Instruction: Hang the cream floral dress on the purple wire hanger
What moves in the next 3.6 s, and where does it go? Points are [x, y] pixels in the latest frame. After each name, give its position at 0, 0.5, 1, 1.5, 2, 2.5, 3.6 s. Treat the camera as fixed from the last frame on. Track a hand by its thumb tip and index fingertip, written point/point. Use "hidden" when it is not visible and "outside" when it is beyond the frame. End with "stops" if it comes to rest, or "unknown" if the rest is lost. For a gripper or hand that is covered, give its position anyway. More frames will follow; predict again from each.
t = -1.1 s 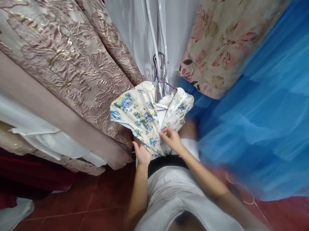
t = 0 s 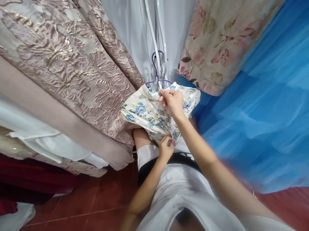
cream dress with blue flowers: [158, 114] [162, 117] [160, 118] [156, 112] [160, 129] [180, 145] [159, 116]
left hand: [173, 140]/[172, 143] [156, 94]/[157, 95] [161, 91]/[160, 95] [125, 69]/[126, 74] [136, 114]/[137, 116] [178, 142]/[181, 136] [118, 99]/[123, 100]
right hand: [159, 88]/[160, 98] [158, 95]/[161, 102] [162, 94]/[162, 100] [160, 111]/[162, 114] [160, 137]/[162, 137] [177, 138]/[180, 140] [178, 92]/[179, 91]

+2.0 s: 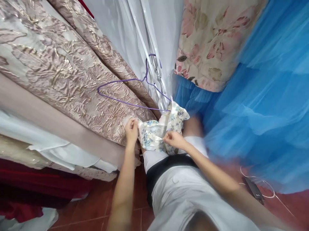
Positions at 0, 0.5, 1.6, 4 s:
cream dress with blue flowers: [162, 132] [181, 148] [160, 119] [161, 123]
left hand: [137, 119]/[138, 121] [179, 144]/[183, 138] [119, 106]/[124, 106] [147, 136]/[152, 128]
right hand: [163, 140]/[165, 139] [177, 141]/[181, 142] [175, 93]/[177, 92] [167, 136]/[167, 135]

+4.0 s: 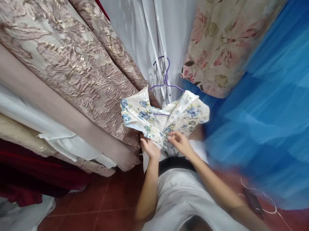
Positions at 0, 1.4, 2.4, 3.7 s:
cream dress with blue flowers: [163, 124] [171, 119] [172, 118] [170, 120]
left hand: [148, 135]/[154, 128] [175, 138]/[176, 138] [171, 92]/[170, 94] [158, 82]/[155, 84]
right hand: [168, 137]/[168, 136] [177, 135]/[178, 139] [171, 145]/[178, 148] [164, 106]/[169, 112]

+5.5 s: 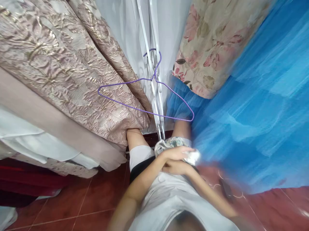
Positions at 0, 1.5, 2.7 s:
cream dress with blue flowers: [174, 148] [147, 140] [126, 124]
left hand: [190, 157]/[196, 155] [102, 122]/[105, 124] [72, 96]/[72, 94]
right hand: [158, 163]/[161, 164] [166, 142]/[169, 143] [154, 130]/[153, 118]

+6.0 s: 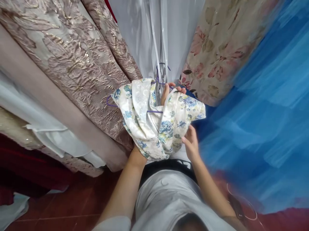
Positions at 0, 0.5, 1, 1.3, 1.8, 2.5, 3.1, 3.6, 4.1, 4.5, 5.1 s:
cream dress with blue flowers: [158, 122] [157, 122] [159, 123] [161, 120] [161, 118] [162, 123] [159, 119] [167, 131] [173, 147] [181, 143] [159, 127]
right hand: [182, 137]/[187, 125] [165, 135]/[166, 132] [163, 135]/[164, 139] [164, 142]/[164, 146] [164, 117]/[163, 121] [160, 100]/[162, 106] [165, 130]/[167, 135] [165, 149]/[166, 151] [166, 152]/[166, 152] [190, 137]/[190, 138] [170, 98]/[174, 100]

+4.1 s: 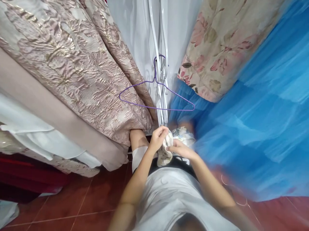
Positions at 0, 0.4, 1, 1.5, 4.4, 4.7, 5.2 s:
cream dress with blue flowers: [173, 144] [182, 141] [159, 124] [158, 116] [160, 122] [163, 123] [163, 119]
left hand: [167, 130]/[168, 132] [171, 142]/[167, 147] [122, 127]/[118, 128] [113, 97]/[116, 98] [147, 132]/[141, 125] [152, 137]/[145, 128] [162, 142]/[161, 139]
right hand: [166, 150]/[166, 150] [192, 135]/[192, 135] [170, 92]/[174, 95] [173, 92]/[174, 93] [165, 138]/[164, 135] [165, 137]/[165, 136] [166, 142]/[167, 144]

